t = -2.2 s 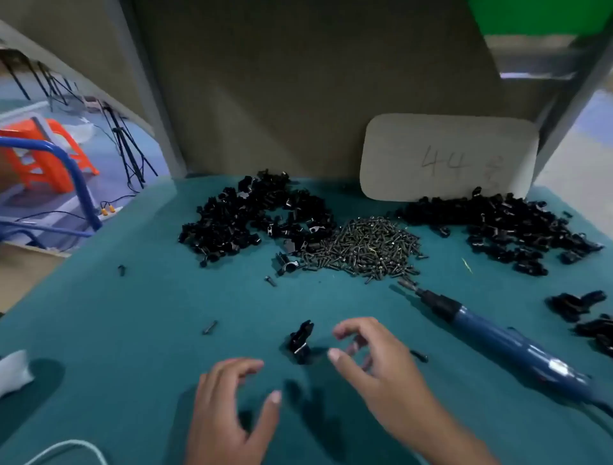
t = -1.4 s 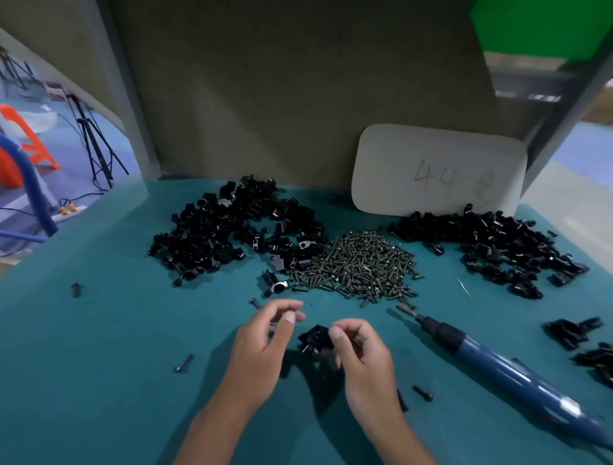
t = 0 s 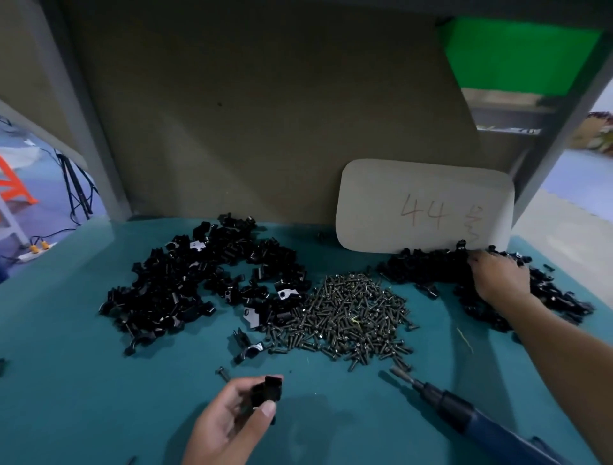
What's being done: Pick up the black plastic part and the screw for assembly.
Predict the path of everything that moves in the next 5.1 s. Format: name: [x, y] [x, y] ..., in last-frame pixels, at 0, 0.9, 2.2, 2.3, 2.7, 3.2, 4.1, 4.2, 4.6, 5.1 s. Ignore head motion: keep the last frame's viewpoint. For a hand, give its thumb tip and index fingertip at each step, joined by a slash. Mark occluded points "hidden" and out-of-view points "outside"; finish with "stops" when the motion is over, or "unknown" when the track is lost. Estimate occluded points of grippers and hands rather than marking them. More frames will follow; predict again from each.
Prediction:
black plastic clamp body: [266, 394] [262, 392] [257, 395] [256, 392] [261, 390] [260, 399] [266, 410] [267, 401] [253, 393] [276, 394]
small curved black clamp cap: hidden hidden [309, 398] [311, 393] [316, 406] [338, 409] [317, 382] [316, 382] [308, 387] [312, 387]
left hand: [276, 421]/[273, 396] [271, 408]/[270, 384] [267, 394]/[261, 376] [264, 390]/[261, 374] [267, 388]/[262, 381] [287, 408]/[273, 378] [293, 415]/[285, 381] [284, 407]/[285, 381] [250, 386]/[268, 368] [264, 390]/[288, 367]
right hand: [476, 265]/[473, 262] [455, 288]/[458, 288] [307, 409]/[311, 368] [311, 402]/[315, 368] [318, 394]/[317, 383] [341, 367]/[329, 389] [320, 387]/[317, 361] [319, 385]/[314, 364] [313, 387]/[302, 355] [314, 388]/[304, 351]

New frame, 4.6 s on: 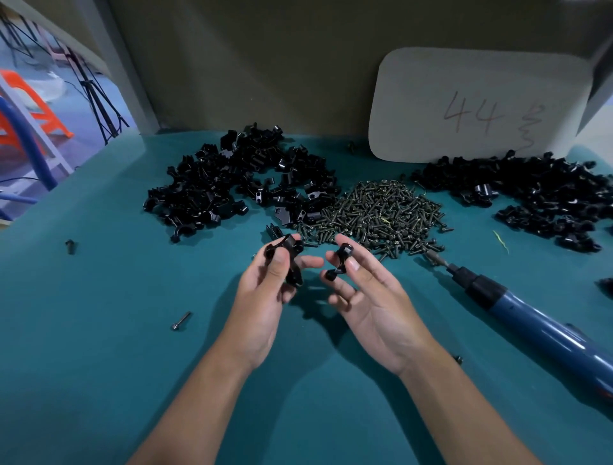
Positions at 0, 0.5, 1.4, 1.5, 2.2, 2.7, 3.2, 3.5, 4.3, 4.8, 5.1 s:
black plastic clamp body: [288, 258] [309, 262] [300, 272] stops
small curved black clamp cap: [339, 261] [344, 261] [354, 249] [346, 253] [330, 260] [326, 264] stops
left hand: [286, 252]/[301, 246] [298, 260]/[320, 246] [305, 261]/[320, 261] [300, 255]/[316, 261] [324, 276]/[322, 251] [323, 279]/[325, 255] [323, 275]/[323, 252] [324, 274]/[324, 251] [322, 278]/[319, 259] [324, 278]/[319, 258] [326, 275]/[322, 254]
right hand: [344, 259]/[333, 236] [345, 259]/[336, 232] [357, 258]/[355, 230] [347, 260]/[348, 232] [329, 273]/[331, 241] [326, 280]/[327, 249] [330, 276]/[327, 246] [331, 276]/[328, 248] [330, 277]/[324, 253] [329, 277]/[326, 254] [330, 276]/[330, 253]

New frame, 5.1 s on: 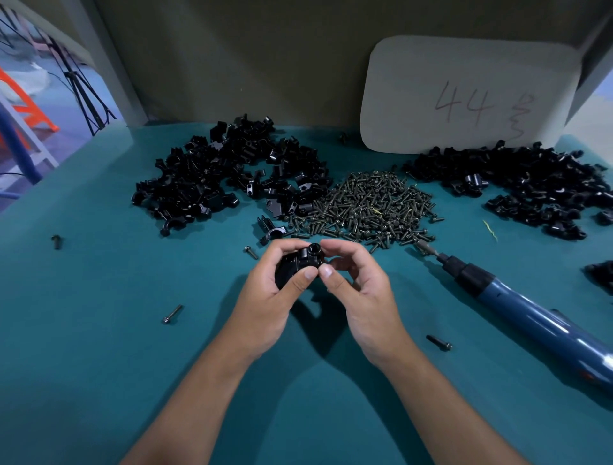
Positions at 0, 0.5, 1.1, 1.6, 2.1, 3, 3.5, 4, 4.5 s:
left hand: [317, 265]/[312, 245] [310, 262]/[306, 243] [307, 259]/[305, 243] [307, 256]/[304, 240] [311, 261]/[309, 244] [318, 265]/[316, 247] [311, 257]/[312, 243] [309, 260]/[313, 250] [314, 266]/[319, 258]
right hand: [321, 266]/[321, 243] [348, 236]/[350, 225] [362, 249]/[362, 245] [328, 251]/[325, 248] [317, 262]/[319, 255] [323, 241]/[336, 267] [321, 261]/[321, 255] [317, 255]/[320, 259] [319, 257]/[329, 265]

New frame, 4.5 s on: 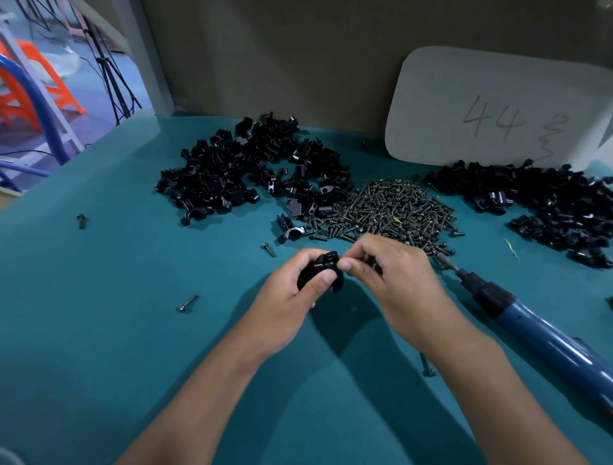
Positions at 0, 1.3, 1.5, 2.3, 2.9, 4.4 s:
left hand: [334, 269]/[339, 261] [340, 284]/[338, 261] [341, 283]/[338, 260] [342, 280]/[336, 259] [347, 285]/[343, 266] [344, 285]/[331, 256]

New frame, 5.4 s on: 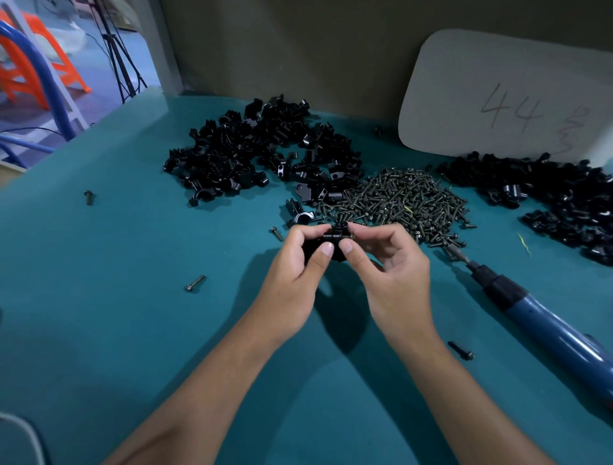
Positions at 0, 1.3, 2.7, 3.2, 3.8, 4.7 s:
left hand: [328, 243]/[331, 227] [333, 246]/[334, 227] [341, 262]/[335, 230] [344, 263]/[338, 229] [342, 260]/[336, 226] [330, 249]/[333, 226]
right hand: [343, 245]/[354, 236] [345, 249]/[358, 245] [357, 231]/[360, 260] [356, 233]/[360, 264] [355, 243]/[359, 244] [362, 235]/[360, 231]

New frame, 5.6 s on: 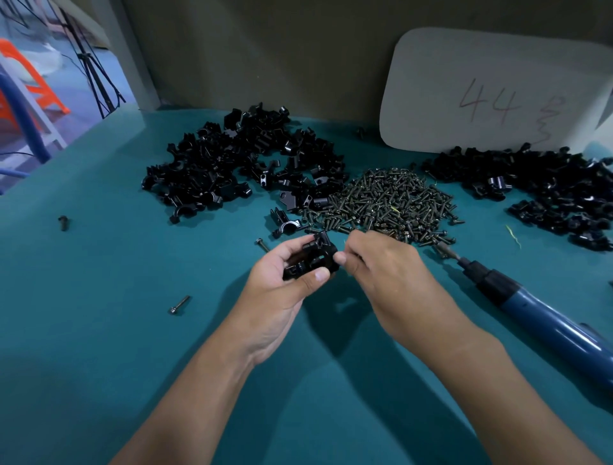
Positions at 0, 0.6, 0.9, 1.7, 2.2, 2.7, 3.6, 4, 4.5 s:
dark metal screw: hidden hidden hidden [370, 252] [370, 252] [356, 250] [329, 247] stops
left hand: [328, 274]/[315, 239] [328, 280]/[320, 245] [327, 276]/[319, 242] [326, 280]/[318, 245] [326, 281]/[322, 247] [327, 277]/[321, 242] [319, 255]/[320, 227] [317, 256]/[313, 232] [320, 258]/[313, 247]
right hand: [338, 248]/[358, 273] [344, 265]/[363, 281] [345, 259]/[356, 278] [340, 265]/[357, 282] [340, 262]/[366, 295] [371, 264]/[359, 250] [338, 248]/[338, 242] [327, 253]/[331, 246] [333, 251]/[332, 251]

